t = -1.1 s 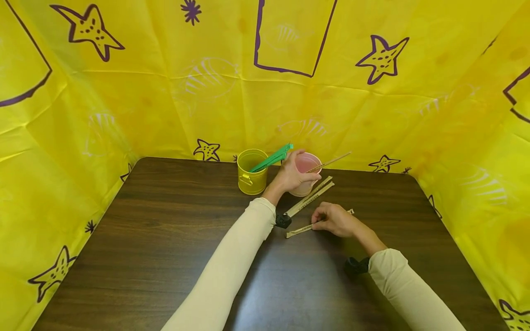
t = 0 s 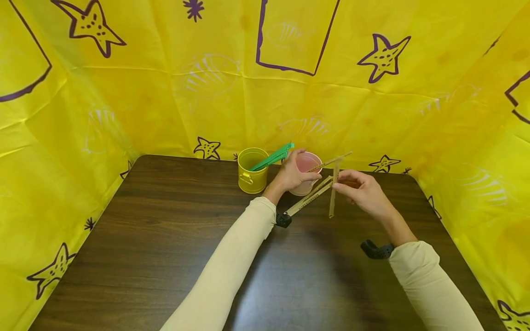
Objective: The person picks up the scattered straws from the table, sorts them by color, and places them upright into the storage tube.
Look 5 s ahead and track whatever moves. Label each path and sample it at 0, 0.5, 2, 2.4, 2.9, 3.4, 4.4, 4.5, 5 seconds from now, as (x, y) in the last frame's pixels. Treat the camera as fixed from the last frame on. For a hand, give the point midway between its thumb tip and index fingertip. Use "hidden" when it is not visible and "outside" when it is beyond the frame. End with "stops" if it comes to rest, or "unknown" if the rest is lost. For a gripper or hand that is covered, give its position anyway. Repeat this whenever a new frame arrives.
brown paper-wrapped straw: (334, 188) (356, 145) (323, 162) stops
brown paper-wrapped straw: (312, 199) (312, 199) (312, 199) (312, 199) (312, 199) (312, 198) (315, 212) (318, 212) (328, 219)
right hand: (333, 184) (356, 140) (345, 143) (346, 164) (318, 196) (307, 204) (307, 218) (308, 218) (316, 222)

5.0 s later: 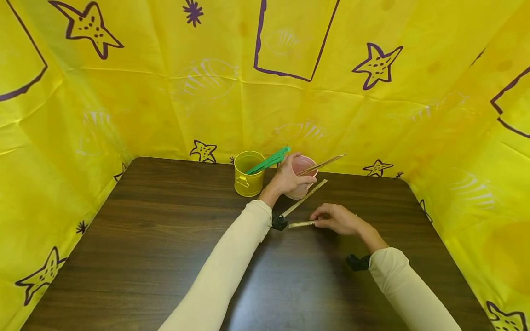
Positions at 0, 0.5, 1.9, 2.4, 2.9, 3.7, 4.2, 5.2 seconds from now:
brown paper-wrapped straw: (323, 222) (340, 198) (332, 157) (320, 168) stops
brown paper-wrapped straw: (305, 198) (305, 198) (305, 198) (305, 198) (305, 198) (305, 198) (304, 199) (321, 221)
right hand: (312, 225) (333, 196) (336, 148) (331, 152) (352, 157) (312, 203) (299, 207) (311, 225)

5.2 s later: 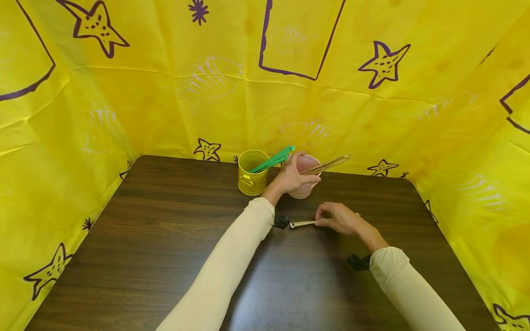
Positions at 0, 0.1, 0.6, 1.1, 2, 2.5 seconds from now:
brown paper-wrapped straw: (325, 221) (327, 223) (348, 200) (370, 167) (333, 162) (326, 166)
right hand: (315, 225) (318, 225) (339, 193) (374, 160) (334, 152) (333, 158)

